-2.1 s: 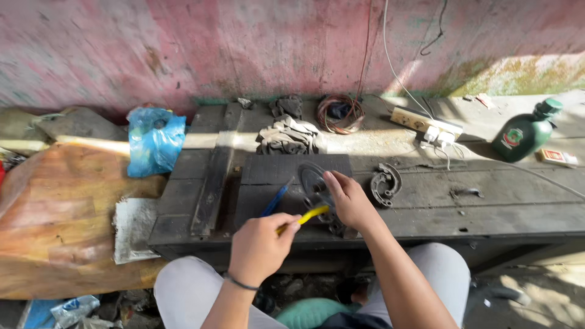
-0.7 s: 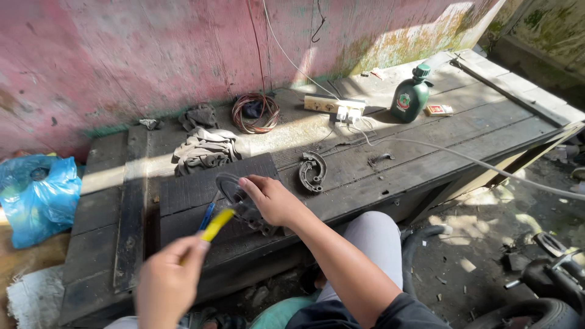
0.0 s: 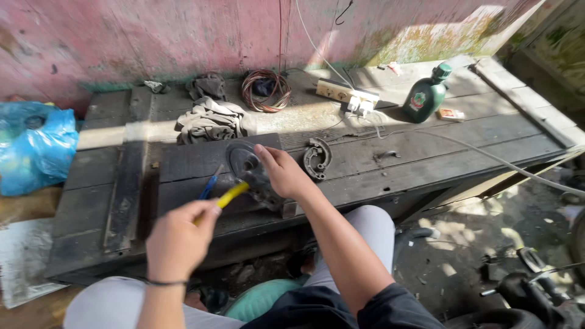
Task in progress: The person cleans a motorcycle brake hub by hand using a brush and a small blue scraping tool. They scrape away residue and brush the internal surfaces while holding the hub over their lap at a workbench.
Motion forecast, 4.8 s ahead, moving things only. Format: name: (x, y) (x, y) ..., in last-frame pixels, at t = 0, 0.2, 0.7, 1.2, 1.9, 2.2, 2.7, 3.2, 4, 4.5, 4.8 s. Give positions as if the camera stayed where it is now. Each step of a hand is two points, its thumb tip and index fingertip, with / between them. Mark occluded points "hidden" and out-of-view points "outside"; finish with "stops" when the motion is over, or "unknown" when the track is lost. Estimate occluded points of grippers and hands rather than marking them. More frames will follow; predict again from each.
gray metal brake hub plate: (253, 175) (250, 180) (247, 182) (252, 178) (249, 183) (244, 188) (245, 182) (244, 186) (254, 177) stops
yellow wire brush: (226, 199) (223, 204) (192, 197) (226, 199) (194, 195) (203, 197) (222, 194) (232, 202) (187, 185) (181, 189) (181, 189)
blue-handled scraping tool: (210, 185) (210, 185) (210, 185) (210, 185) (210, 185) (210, 185) (210, 185) (210, 185) (210, 185) (198, 190) (192, 205)
left hand: (216, 210)/(218, 207) (216, 217)/(216, 214) (184, 207)/(187, 208) (217, 208)/(219, 208) (183, 204)/(188, 207) (192, 207)/(196, 211) (211, 200)/(214, 207) (220, 210)/(222, 217) (185, 197)/(180, 186) (208, 198)/(205, 192) (198, 211)/(197, 208)
right hand: (256, 147)/(256, 150) (250, 154)/(260, 176) (244, 156)/(247, 155) (247, 150)/(245, 158) (246, 155)/(248, 162) (241, 161)/(237, 168) (245, 154)/(242, 166) (241, 162)/(237, 169) (261, 152)/(255, 158) (262, 154)/(259, 160) (266, 155)/(263, 159)

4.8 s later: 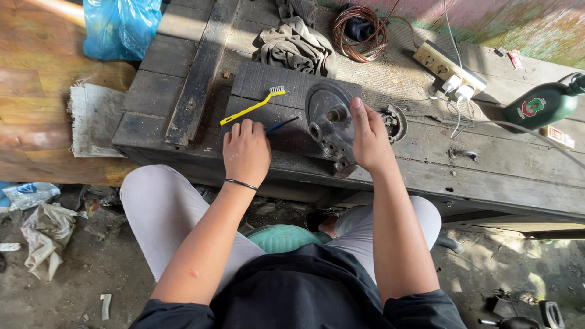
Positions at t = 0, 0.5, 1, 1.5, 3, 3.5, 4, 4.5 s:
gray metal brake hub plate: (331, 125) (324, 131) (330, 133) (327, 137) stops
blue-handled scraping tool: (272, 129) (271, 163) (291, 197) hidden (284, 188) stops
left hand: (262, 136)/(260, 134) (276, 162)/(280, 158) (307, 180)/(293, 159) (312, 177)/(304, 144) (303, 173)/(302, 141) stops
right hand: (357, 105)/(346, 107) (342, 110)/(339, 109) (351, 121)/(349, 116) (349, 126)/(339, 117) (344, 127)/(338, 118) stops

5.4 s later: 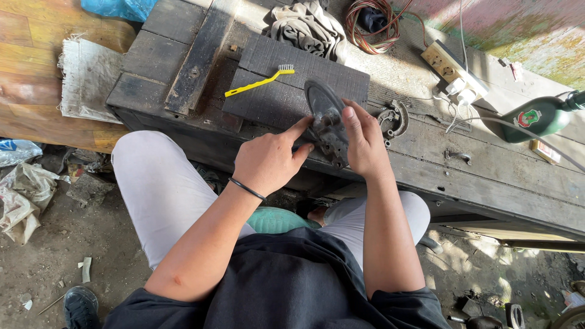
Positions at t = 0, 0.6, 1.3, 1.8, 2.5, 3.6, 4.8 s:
gray metal brake hub plate: (327, 122) (328, 121) (329, 121) (331, 121) (332, 120) (335, 121) (342, 112)
left hand: (307, 145)/(307, 117) (306, 150)/(310, 119) (309, 151)/(312, 118) (315, 145)/(314, 116) (314, 150)/(315, 117) (319, 142)/(317, 112) (287, 12)/outside
right hand: (348, 107)/(339, 99) (349, 108)/(338, 100) (352, 108)/(340, 99) (357, 105)/(345, 98) (358, 109)/(345, 101) (360, 105)/(342, 97) (367, 96)/(345, 105)

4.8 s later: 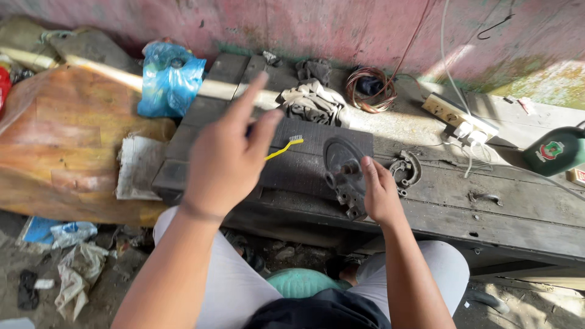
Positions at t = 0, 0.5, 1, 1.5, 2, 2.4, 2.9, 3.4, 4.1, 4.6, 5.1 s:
blue-handled scraping tool: hidden hidden hidden hidden (295, 198) (298, 195) hidden hidden (286, 197) (284, 207) (281, 203)
left hand: (278, 117)/(267, 78) (326, 190)/(310, 168) (330, 196)/(325, 170) (327, 193)/(327, 170) (327, 192)/(326, 170) (327, 189)/(326, 167) (330, 188)/(320, 172) (317, 191)/(318, 180) (323, 185)/(323, 182) (324, 195)/(325, 196) (318, 190)/(322, 192)
right hand: (364, 158)/(349, 166) (379, 163)/(372, 163) (365, 165)/(353, 165) (370, 166)/(356, 165) (367, 167)/(354, 166) (366, 163)/(354, 168) (367, 166)/(353, 166) (364, 166)/(350, 165) (368, 166)/(352, 162) (361, 163)/(353, 160) (359, 166)/(351, 162)

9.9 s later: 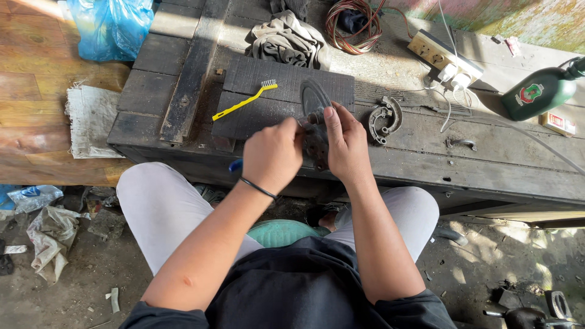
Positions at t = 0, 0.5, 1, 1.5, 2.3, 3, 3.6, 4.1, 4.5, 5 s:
blue-handled scraping tool: (259, 151) (266, 161) (260, 160) (260, 158) (259, 154) (266, 158) (264, 158) stops
left hand: (295, 138)/(294, 140) (302, 145)/(300, 146) (296, 143)/(294, 147) (297, 141)/(296, 142) (297, 138)/(293, 140) (304, 142)/(303, 146) (304, 146)/(302, 146) (301, 141)/(300, 142) (305, 146)/(302, 146) (300, 139)/(300, 140)
right hand: (330, 112)/(327, 109) (331, 106)/(325, 103) (325, 114)/(321, 108) (328, 114)/(324, 109) (328, 114)/(324, 109) (335, 108)/(327, 105) (336, 107)/(329, 104) (338, 107)/(330, 106) (331, 113)/(328, 108) (342, 110)/(333, 108)

